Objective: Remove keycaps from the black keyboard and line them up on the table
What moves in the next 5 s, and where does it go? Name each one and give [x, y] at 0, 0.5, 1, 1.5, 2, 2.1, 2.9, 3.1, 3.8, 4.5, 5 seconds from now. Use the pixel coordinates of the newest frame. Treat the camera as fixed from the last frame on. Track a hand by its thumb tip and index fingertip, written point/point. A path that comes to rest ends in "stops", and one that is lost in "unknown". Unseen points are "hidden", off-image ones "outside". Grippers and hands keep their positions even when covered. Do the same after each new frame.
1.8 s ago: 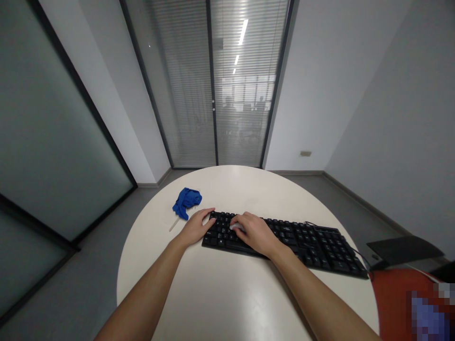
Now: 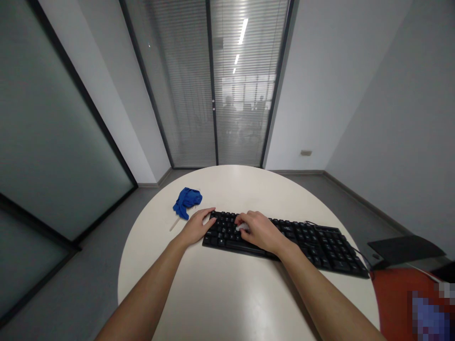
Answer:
right hand: [244, 229]/[237, 225] [242, 228]/[236, 225] [241, 228]/[234, 224] [240, 228]/[234, 224] [239, 228]/[233, 225] [238, 228]/[233, 225] [243, 230]/[235, 225] [243, 230]/[236, 226] [242, 230]/[236, 226] [243, 231]/[238, 229] [244, 236]/[239, 234]

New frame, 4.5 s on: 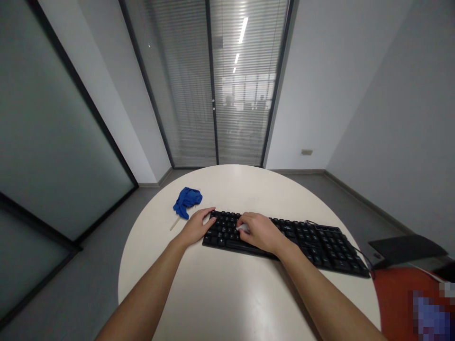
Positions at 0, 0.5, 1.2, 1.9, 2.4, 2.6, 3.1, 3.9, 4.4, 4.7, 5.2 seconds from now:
small pale gray tool: [243, 228] [243, 232] [239, 232] [242, 232] [240, 232] [234, 232] [233, 232] [233, 231] [237, 233] [236, 233] [235, 238]
right hand: [243, 230]/[238, 228] [244, 235]/[239, 234] [238, 233]/[232, 232] [242, 234]/[238, 233] [240, 234]/[234, 233] [233, 233]/[227, 232] [235, 233]/[229, 232] [233, 232]/[228, 231] [237, 234]/[231, 233] [235, 234]/[229, 234] [233, 240]/[227, 240]

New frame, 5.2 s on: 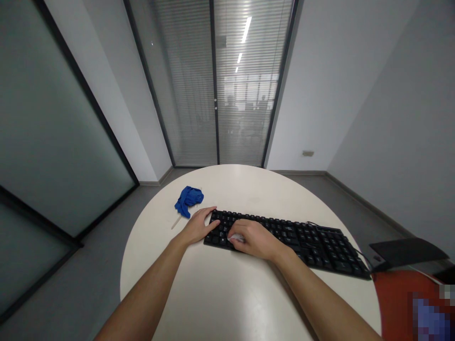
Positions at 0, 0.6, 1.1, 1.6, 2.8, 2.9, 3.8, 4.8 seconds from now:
small pale gray tool: [236, 238] [236, 237] [236, 235] [236, 236] [238, 234] [235, 234] [236, 231] [244, 232]
right hand: [234, 239]/[229, 239] [234, 238]/[229, 239] [233, 237]/[227, 237] [233, 237]/[228, 236] [235, 237]/[231, 235] [233, 236]/[228, 232] [237, 233]/[231, 232] [243, 235]/[239, 233]

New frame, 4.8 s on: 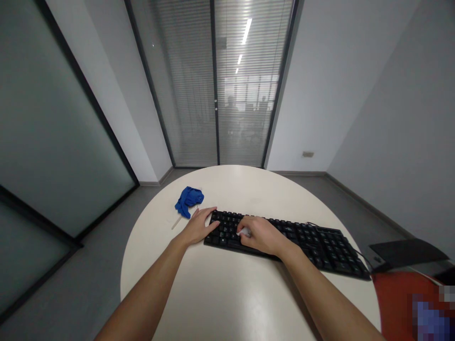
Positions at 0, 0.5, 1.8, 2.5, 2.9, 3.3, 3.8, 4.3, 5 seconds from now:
right hand: [244, 235]/[240, 233] [245, 234]/[238, 232] [246, 234]/[241, 233] [244, 235]/[239, 233] [242, 233]/[238, 232] [243, 234]/[239, 233] [239, 227]/[235, 228] [249, 230]/[244, 228] [245, 227]/[240, 226]

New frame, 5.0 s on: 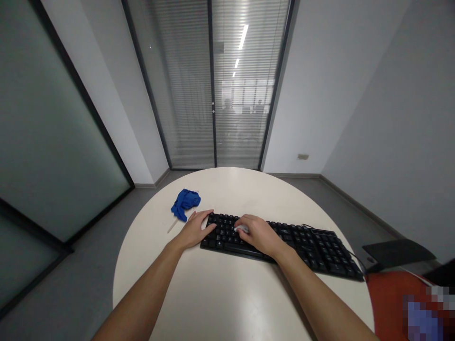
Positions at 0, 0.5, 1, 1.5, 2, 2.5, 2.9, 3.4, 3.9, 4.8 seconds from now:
right hand: [241, 229]/[235, 229] [242, 233]/[236, 230] [241, 230]/[237, 229] [240, 228]/[236, 228] [232, 224]/[227, 224] [236, 224]/[232, 225] [242, 226]/[238, 226] [241, 225]/[237, 226] stops

